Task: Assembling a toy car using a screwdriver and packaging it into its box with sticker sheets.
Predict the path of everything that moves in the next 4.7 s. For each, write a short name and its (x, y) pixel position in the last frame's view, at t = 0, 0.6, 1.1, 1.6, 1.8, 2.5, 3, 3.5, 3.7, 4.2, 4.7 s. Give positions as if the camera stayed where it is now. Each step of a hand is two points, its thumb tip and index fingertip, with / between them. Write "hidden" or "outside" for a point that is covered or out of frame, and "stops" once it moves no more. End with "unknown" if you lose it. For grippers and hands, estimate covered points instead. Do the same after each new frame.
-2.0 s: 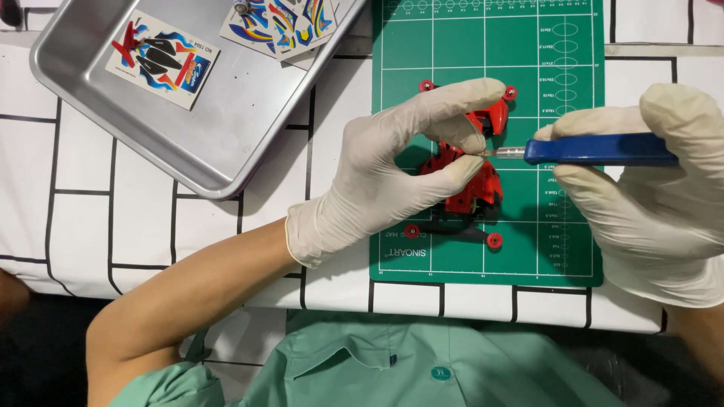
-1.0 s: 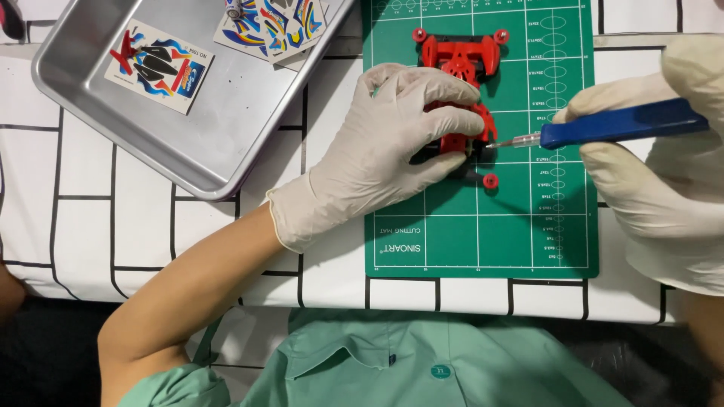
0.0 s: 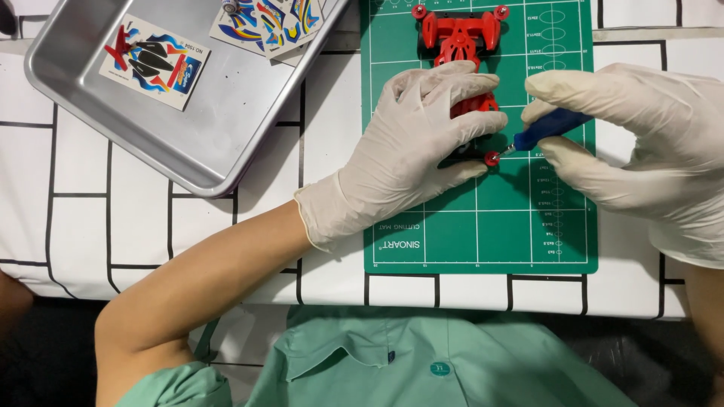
blue-handled screwdriver: (543, 129) (534, 139) (535, 141) (532, 145) (529, 144) (532, 141) (526, 145) (525, 150) (524, 154) (538, 153) (601, 74)
right hand: (538, 126)/(533, 78) (562, 131)/(532, 87) (558, 128)/(533, 97) (545, 166)/(531, 109) (546, 153)/(541, 106) (530, 155)/(535, 99) (548, 146)/(529, 112) (529, 129)/(588, 177) (531, 170)/(520, 114) (534, 145)/(527, 97) (608, 67)/(612, 50)

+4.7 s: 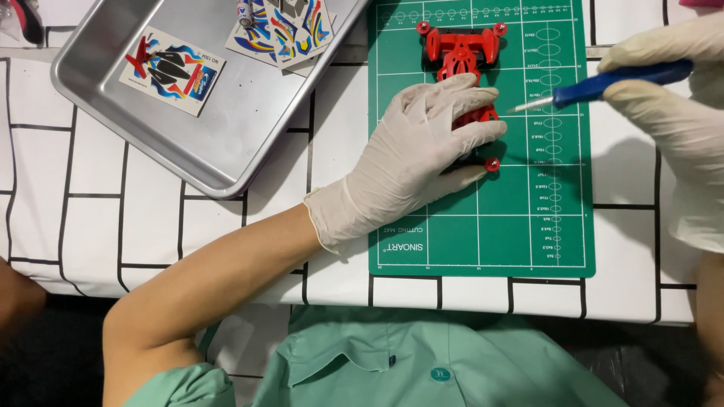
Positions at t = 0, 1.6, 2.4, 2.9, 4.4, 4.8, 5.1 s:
red toy car: (463, 92) (459, 88) (462, 88) (451, 77) (450, 66) (442, 66) (452, 83)
blue-handled screwdriver: (594, 87) (626, 55) stops
grey cardboard box base: hidden hidden hidden outside (470, 159) stops
left hand: (486, 168)/(499, 127) (471, 117)/(436, 28) (471, 137)/(452, 82) (457, 122)/(446, 55) (462, 102)/(443, 35) (459, 102)/(444, 35) (438, 84)/(437, 61)
right hand: (601, 82)/(605, 67) outside unknown

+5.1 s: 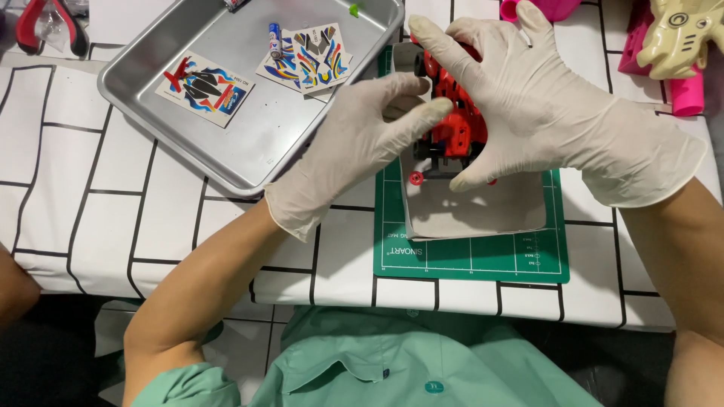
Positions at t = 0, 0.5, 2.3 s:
red toy car: (451, 111) (447, 129) (456, 107)
grey cardboard box base: (475, 158) (475, 158) (512, 141)
left hand: (444, 107)/(440, 94) (314, 146)/(322, 145) (430, 153)/(428, 159)
right hand: (464, 192)/(417, 23) (454, 204)/(416, 55) (630, 43)/(663, 38)

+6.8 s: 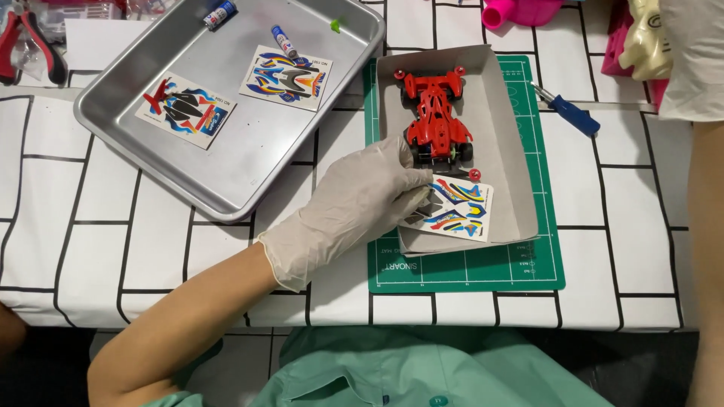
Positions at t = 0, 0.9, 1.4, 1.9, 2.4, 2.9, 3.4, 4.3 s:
small red plastic spoiler: (156, 97) (168, 78) (172, 71) hidden hidden hidden hidden (461, 133)
left hand: (429, 193)/(414, 192) (245, 48)/(233, 57) (171, 88)/(168, 84) (441, 101)/(434, 106) (459, 133)/(466, 132) (439, 127)/(459, 105) (436, 164)/(459, 124) (452, 127)/(449, 126)

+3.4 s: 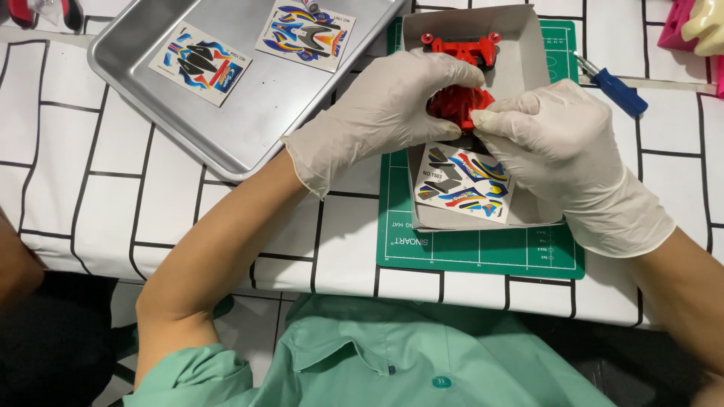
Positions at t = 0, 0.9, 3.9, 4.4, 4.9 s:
printed box lid with blue car artwork: hidden hidden hidden (614, 72) (544, 97)
small red plastic spoiler: hidden (482, 97) (466, 125) hidden hidden
left hand: (452, 133)/(481, 89) (474, 92)/(470, 91) outside outside outside

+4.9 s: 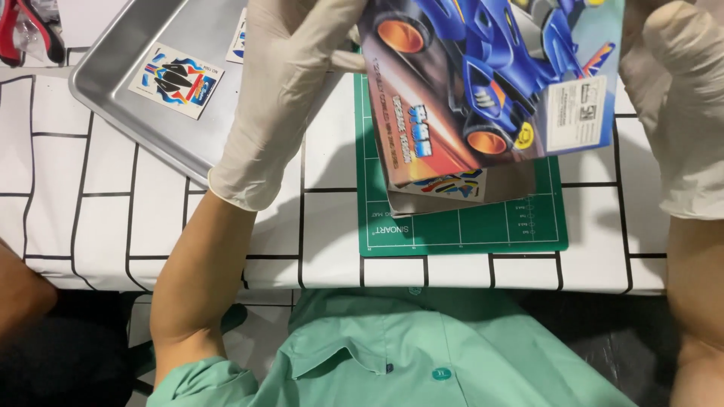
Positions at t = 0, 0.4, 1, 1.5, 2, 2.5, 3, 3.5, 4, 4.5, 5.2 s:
grey cardboard box base: (466, 187) (466, 187) (466, 187) (466, 187) (475, 227) hidden hidden hidden hidden hidden (497, 184)
printed box lid with blue car artwork: (492, 74) (481, 106) (464, 93) (462, 93) (461, 110) (460, 107) (456, 114) (454, 114) (454, 112) (454, 105) (459, 68)
left hand: outside (405, 74)/outside (392, 73)/outside (401, 79)/(398, 38) (407, 153)/(361, 34) (411, 155)/(368, 33) (419, 156)/(364, 29) (416, 125)/(381, 79) (423, 120)/(398, 53) (401, 68)/(387, 41) (394, 54)/(373, 21)
right hand: (634, 15)/outside (566, 80)/(573, 28) (535, 72)/(542, 60) (527, 80)/(534, 70) (523, 123)/(519, 62) (525, 155)/(495, 63) (516, 140)/(491, 73) (513, 110)/(510, 52) (504, 104)/(480, 67) (510, 92)/(500, 61) (508, 54)/outside

